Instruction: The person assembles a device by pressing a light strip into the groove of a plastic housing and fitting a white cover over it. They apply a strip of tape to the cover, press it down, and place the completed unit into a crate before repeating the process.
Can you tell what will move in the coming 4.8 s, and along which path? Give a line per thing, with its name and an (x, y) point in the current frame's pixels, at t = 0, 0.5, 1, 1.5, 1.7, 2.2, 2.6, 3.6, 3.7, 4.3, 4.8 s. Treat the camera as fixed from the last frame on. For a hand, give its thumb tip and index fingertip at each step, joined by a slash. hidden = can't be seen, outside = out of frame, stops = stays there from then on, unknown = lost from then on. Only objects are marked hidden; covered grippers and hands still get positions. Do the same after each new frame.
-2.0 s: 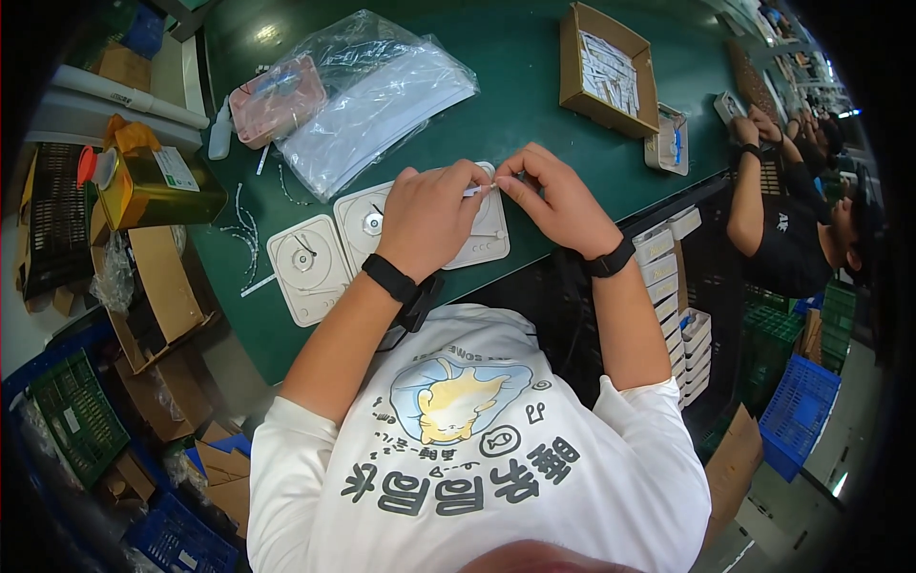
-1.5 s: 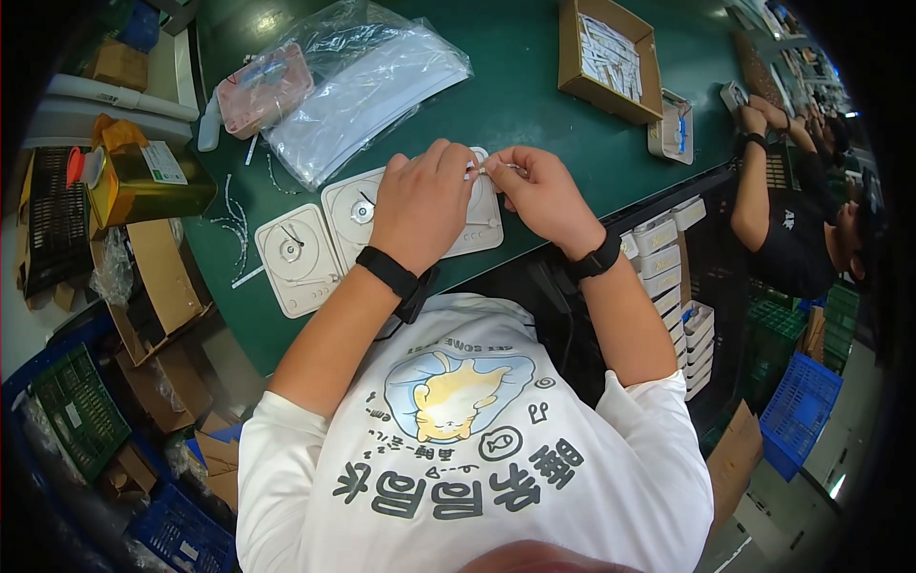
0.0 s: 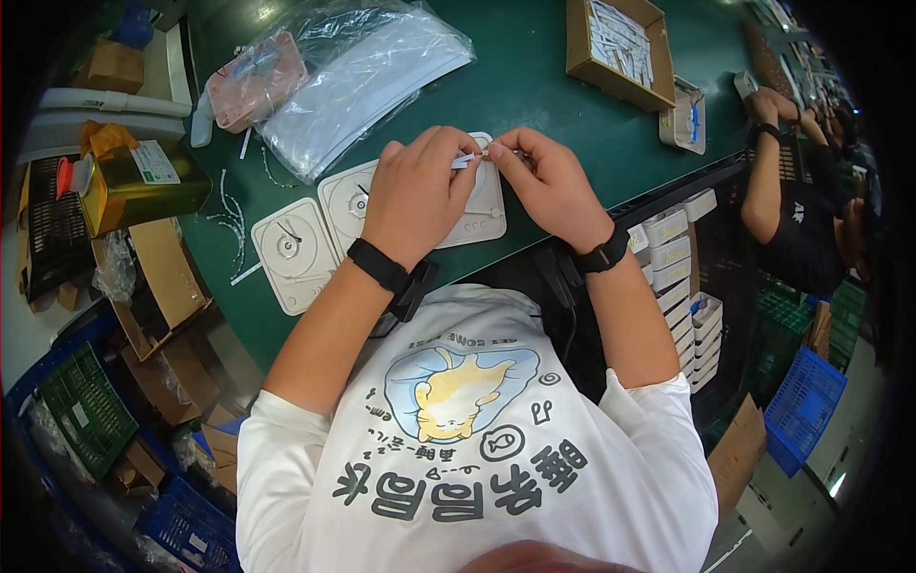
thin white light strip: (495, 153) (495, 152) (495, 153) (493, 149) (495, 151) (497, 147) (496, 146) (478, 113) stops
left hand: (475, 161)/(464, 155) (468, 169)/(465, 157) (466, 167)/(466, 156) (460, 169)/(459, 154) (463, 168)/(460, 153) (465, 164)/(463, 155) (463, 166)/(463, 157) (408, 242)/(438, 220) (403, 254)/(436, 230) (386, 188)/(378, 184) (406, 198)/(397, 192)
right hand: (491, 152)/(488, 156) (489, 151)/(485, 160) (482, 150)/(479, 160) (480, 146)/(476, 158) (487, 152)/(484, 158) (488, 150)/(488, 155) (483, 150)/(480, 159) (419, 246)/(408, 228) (411, 255)/(404, 240) (424, 169)/(426, 164) (419, 178)/(426, 171)

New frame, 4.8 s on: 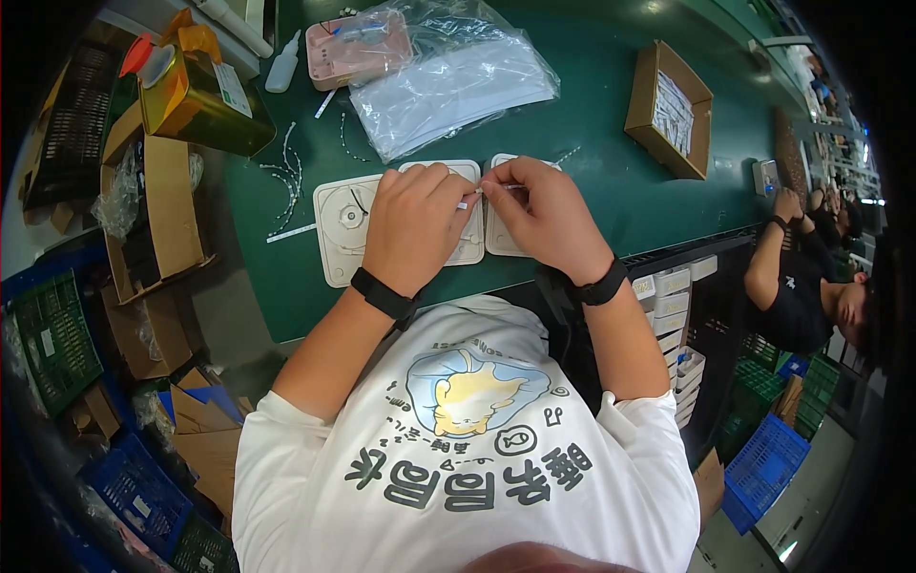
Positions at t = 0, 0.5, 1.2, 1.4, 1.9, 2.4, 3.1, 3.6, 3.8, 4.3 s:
left hand: (471, 202)/(465, 195) (471, 203)/(465, 197) (460, 200)/(459, 193) (457, 199)/(456, 192) (451, 201)/(456, 191) (457, 270)/(456, 245) (391, 203)/(384, 200) (396, 206)/(387, 203) (391, 207)/(385, 201) (387, 211)/(382, 209)
right hand: (489, 188)/(493, 183) (487, 187)/(491, 185) (485, 183)/(489, 178) (483, 179)/(484, 176) (480, 182)/(480, 180) (437, 262)/(428, 233) (413, 190)/(417, 180) (406, 190)/(415, 184) (409, 189)/(418, 183) (401, 186)/(408, 182)

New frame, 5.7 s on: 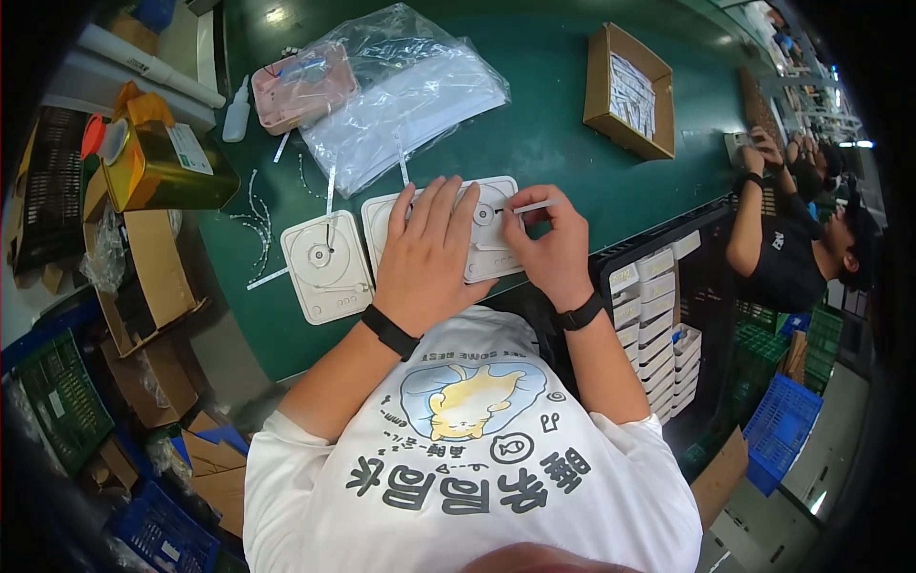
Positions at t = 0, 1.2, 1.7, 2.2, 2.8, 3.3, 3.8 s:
white square plastic housing: (488, 228) (489, 231) (486, 226) (484, 227) (487, 227) (495, 227) (520, 233)
thin white light strip: (532, 208) (485, 199) hidden hidden hidden hidden hidden
left hand: (485, 275)/(476, 187) (474, 212)/(479, 168) (459, 242)/(454, 224) (468, 281)/(471, 222) (462, 281)/(474, 216) (450, 277)/(473, 221) (488, 249)/(498, 237)
right hand: (505, 214)/(511, 199) (499, 217)/(498, 195) (502, 238)/(478, 204) (492, 233)/(493, 215) (496, 231)/(502, 221) (474, 224)/(482, 211) (517, 249)/(534, 234)

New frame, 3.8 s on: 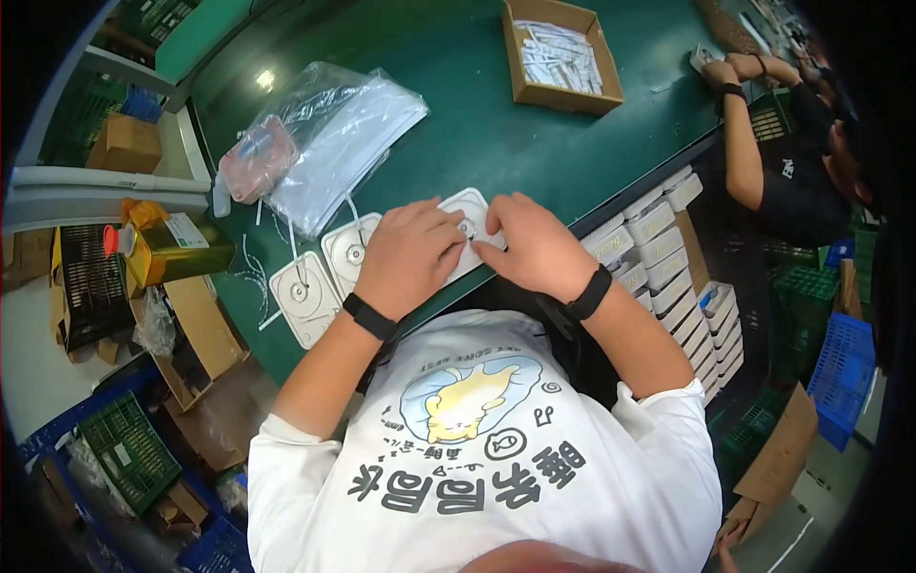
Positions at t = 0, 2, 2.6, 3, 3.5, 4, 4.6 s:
white square plastic housing: (461, 233) (468, 232) (424, 200) (470, 229) (653, 87) (666, 59) (666, 59)
white square plastic housing: (353, 258) (353, 258) (353, 258) (353, 258) (370, 265) (443, 253) (437, 257)
left hand: (452, 255)/(458, 241) (458, 250)/(453, 238) (423, 230)/(421, 173) (345, 218)/(372, 198) (369, 314)/(333, 227) (456, 294)/(398, 210) unknown
right hand: (482, 248)/(496, 230) (485, 251)/(490, 234) (459, 250)/(457, 179) (474, 267)/(460, 166) (635, 104)/(673, 100) (439, 235)/(440, 211) (445, 247)/(446, 238)

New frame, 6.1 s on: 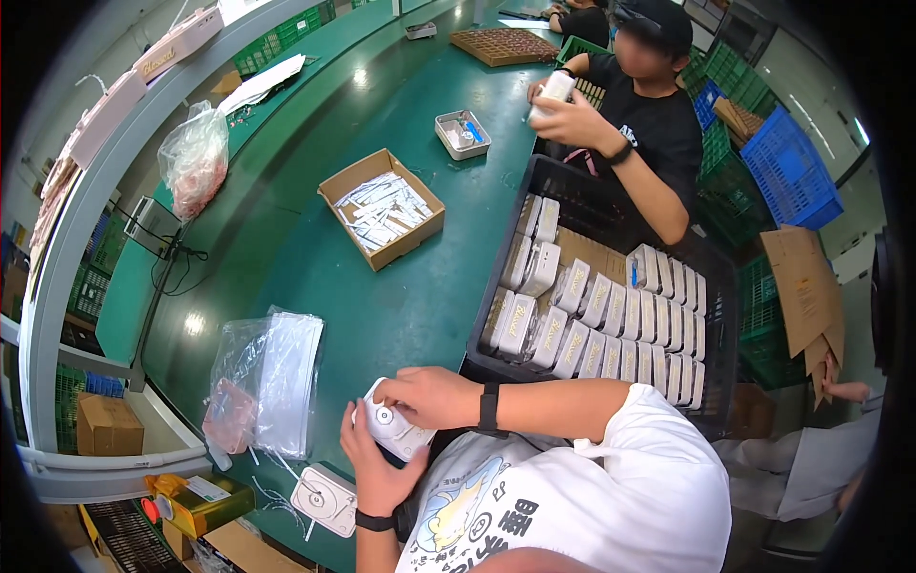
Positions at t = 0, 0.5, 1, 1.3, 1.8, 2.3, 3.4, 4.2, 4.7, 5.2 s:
white square plastic housing: (396, 420) (399, 423) (394, 417) (388, 422) (386, 426) (390, 423) (395, 420) (391, 428) (389, 429) (377, 430)
left hand: (418, 445)/(359, 405) (380, 406)/(376, 408) (395, 407)/(363, 389) (377, 409)/(354, 391) (407, 435)/(378, 413) (436, 437)/(374, 409) (433, 447)/(398, 416) (405, 440)/(398, 431) (402, 439)/(392, 436) (398, 446)/(361, 410)
right hand: (397, 411)/(380, 401) (388, 410)/(374, 387) (403, 403)/(392, 390) (416, 400)/(385, 392) (422, 403)/(384, 408) (405, 417)/(399, 414) (411, 402)/(406, 396) (423, 420)/(425, 402) (420, 421)/(423, 404) (414, 429)/(380, 413)

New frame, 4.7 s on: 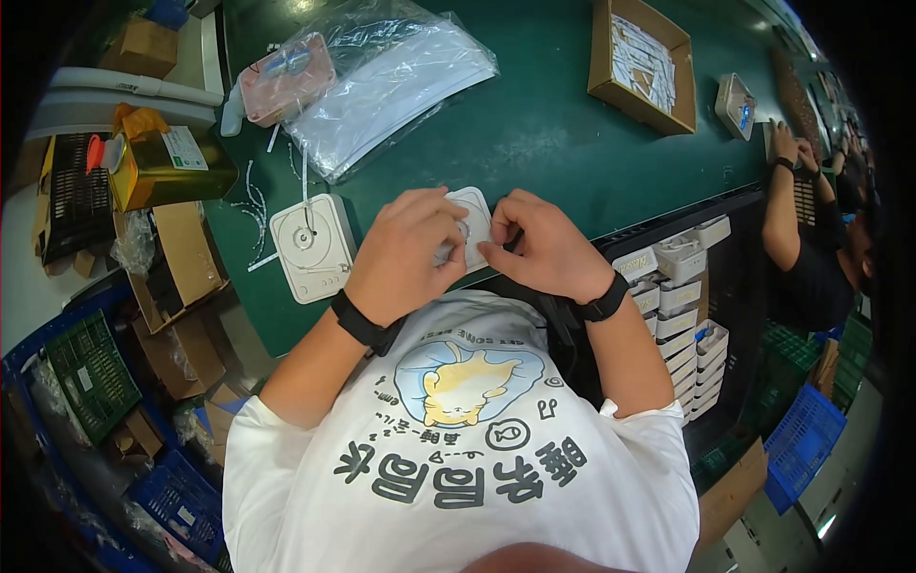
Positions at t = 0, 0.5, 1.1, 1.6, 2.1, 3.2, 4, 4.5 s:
white square plastic housing: (461, 233) (460, 228) (703, 120) (715, 129) stops
white square plastic housing: (313, 248) (313, 248) (321, 250) (412, 225) (441, 234) (436, 234) (433, 237) (428, 237)
thin white light strip: (305, 176) (305, 176) (305, 176) (305, 176) (496, 200) (481, 227) (440, 193) hidden
left hand: (454, 252)/(450, 240) (448, 257)/(454, 190) (327, 271)/(283, 200) (437, 270)/(377, 179) (446, 282)/(404, 192) (444, 281)/(404, 194) (448, 211)/(437, 206) (410, 225)/(400, 218)
right hand: (486, 252)/(507, 242) (485, 259)/(481, 215) (721, 126)/(733, 146) (441, 211)/(444, 185) (462, 217)/(465, 201) (463, 224)/(467, 206) (458, 217)/(464, 185) (468, 225)/(436, 209)

